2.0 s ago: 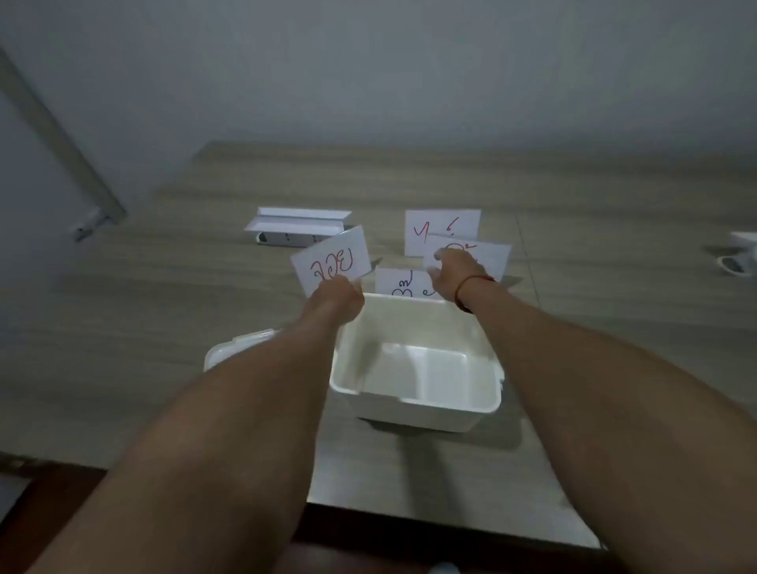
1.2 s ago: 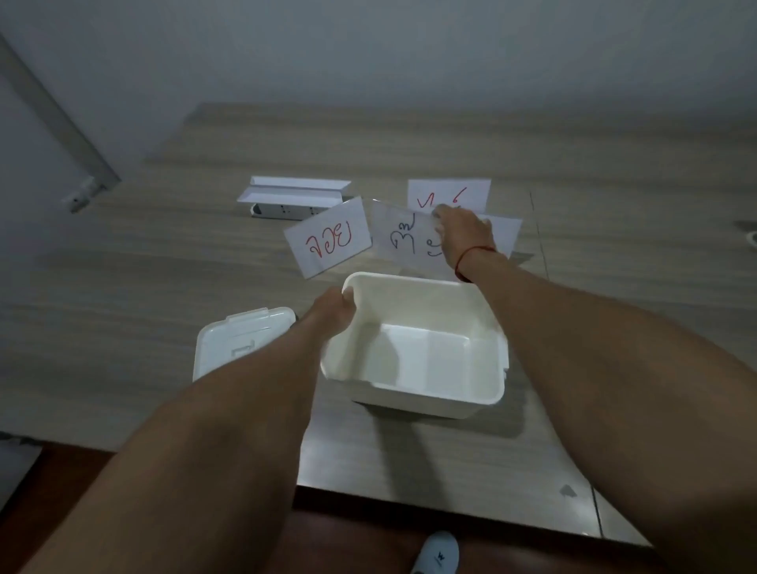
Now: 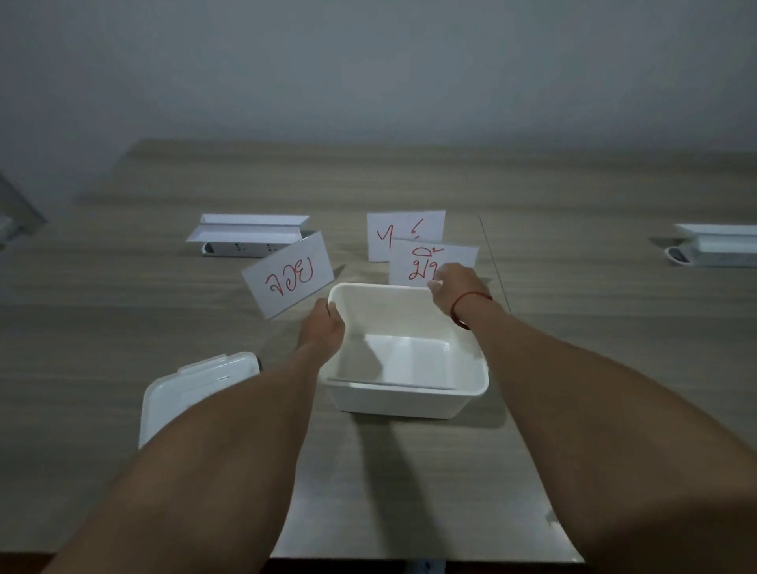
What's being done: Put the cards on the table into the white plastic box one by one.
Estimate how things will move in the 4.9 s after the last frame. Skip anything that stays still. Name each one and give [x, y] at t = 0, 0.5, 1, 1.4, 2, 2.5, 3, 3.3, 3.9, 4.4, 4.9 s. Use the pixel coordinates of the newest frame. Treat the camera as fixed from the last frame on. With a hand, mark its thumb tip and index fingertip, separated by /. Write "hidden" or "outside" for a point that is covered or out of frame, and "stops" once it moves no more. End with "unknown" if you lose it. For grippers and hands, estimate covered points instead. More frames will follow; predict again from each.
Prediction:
white card with red writing มิ้น: [431, 263] [431, 243] [431, 221] [412, 275] [387, 338] [387, 338] [387, 338] [387, 338] hidden hidden hidden
white card with red writing ไอซ์: [405, 232] [405, 232] [405, 232] [405, 232] [405, 232] [403, 225] [391, 228] [397, 200] [384, 309] stops
white card with red writing จอย: [289, 276] [289, 276] [289, 276] [289, 276] [289, 276] [289, 276] [289, 276] [289, 276] [289, 276] [293, 267] [291, 245]
white plastic box: [405, 352] [409, 323] [407, 322] [407, 331] [396, 319] [383, 307] stops
left hand: [328, 303]/[330, 314] [338, 271]/[334, 289] [338, 286]/[328, 286] [335, 307]/[327, 294] [324, 291]/[322, 290] [315, 254]/[311, 272] [325, 245]/[320, 261] [319, 257]/[315, 268] [318, 275]/[315, 285] [289, 252]/[280, 249] [279, 233]/[276, 233]
right hand: [435, 280]/[438, 285] [442, 250]/[440, 247] [446, 204]/[437, 192] [426, 247]/[417, 243] [398, 295]/[398, 299] [385, 218]/[390, 208] [403, 217]/[397, 215] [400, 181]/[384, 165] [395, 300]/[385, 306] [392, 239]/[383, 243] [391, 241]/[391, 236]

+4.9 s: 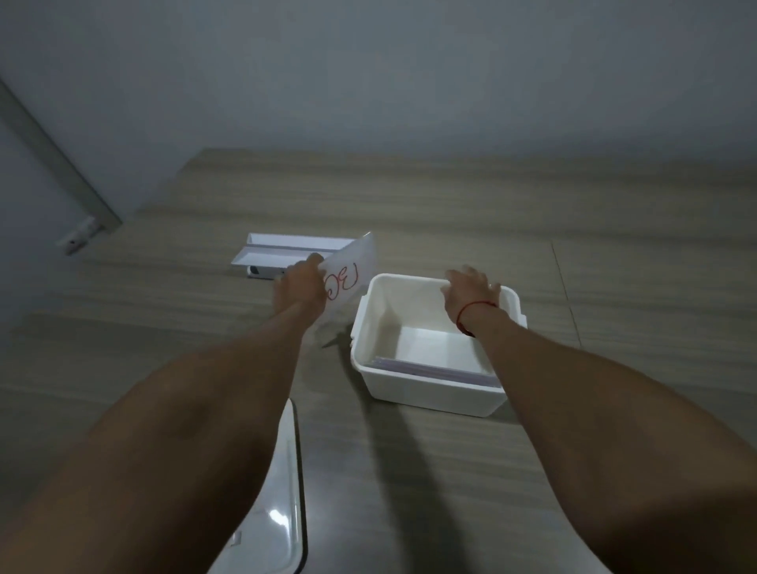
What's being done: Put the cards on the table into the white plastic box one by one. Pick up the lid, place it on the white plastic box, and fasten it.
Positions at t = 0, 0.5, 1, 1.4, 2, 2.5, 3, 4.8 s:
white card with red writing จอย: [335, 283] [433, 299] [452, 368] [429, 368] stops
white plastic box: [434, 344] [437, 349] [435, 347] [436, 344] [425, 361] [428, 378] stops
white plastic lid with handle: [266, 503] [266, 503] [266, 503] [266, 503] [266, 503] [266, 503] [240, 516] [320, 272]
left hand: [322, 271]/[319, 269] [416, 265]/[410, 275] [434, 358]/[427, 364] [369, 333]/[360, 307] [266, 312]/[240, 300] [152, 456]/[138, 460] [198, 487]/[186, 502] [214, 256]/[206, 273]
right hand: [448, 285]/[448, 276] [510, 347]/[526, 318] [523, 361]/[521, 340] [519, 343]/[519, 323] [369, 294]/[389, 282] [236, 404]/[261, 391] [264, 449]/[306, 437] [426, 224]/[453, 240]

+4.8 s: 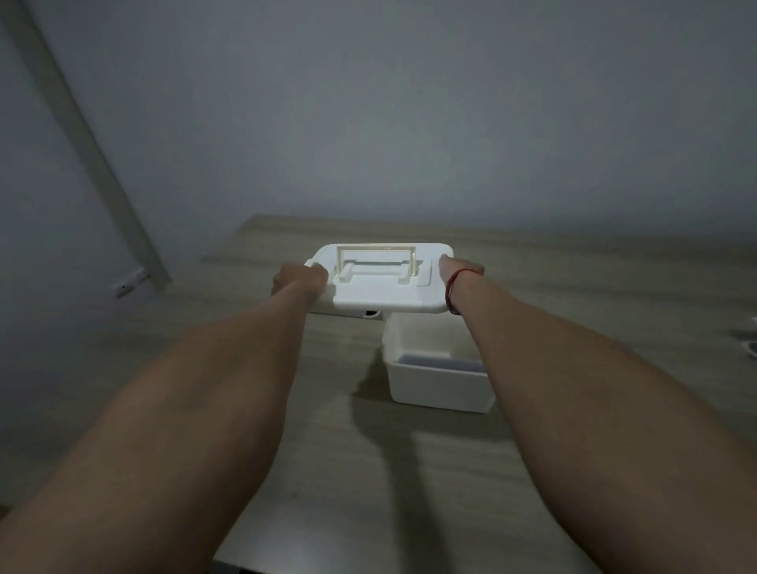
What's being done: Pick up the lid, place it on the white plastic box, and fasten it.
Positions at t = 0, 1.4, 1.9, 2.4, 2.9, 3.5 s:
white plastic lid with handle: [381, 277] [445, 341] stops
left hand: [315, 268]/[301, 282] [397, 321]/[377, 330] [400, 323]/[368, 335] [401, 322]/[387, 332] [394, 321]/[393, 332] [420, 328]/[389, 320]
right hand: [443, 255]/[459, 269] [499, 327]/[511, 336] [493, 327]/[499, 349] [501, 333]/[513, 345] [510, 336]/[512, 340] [480, 334]/[511, 337]

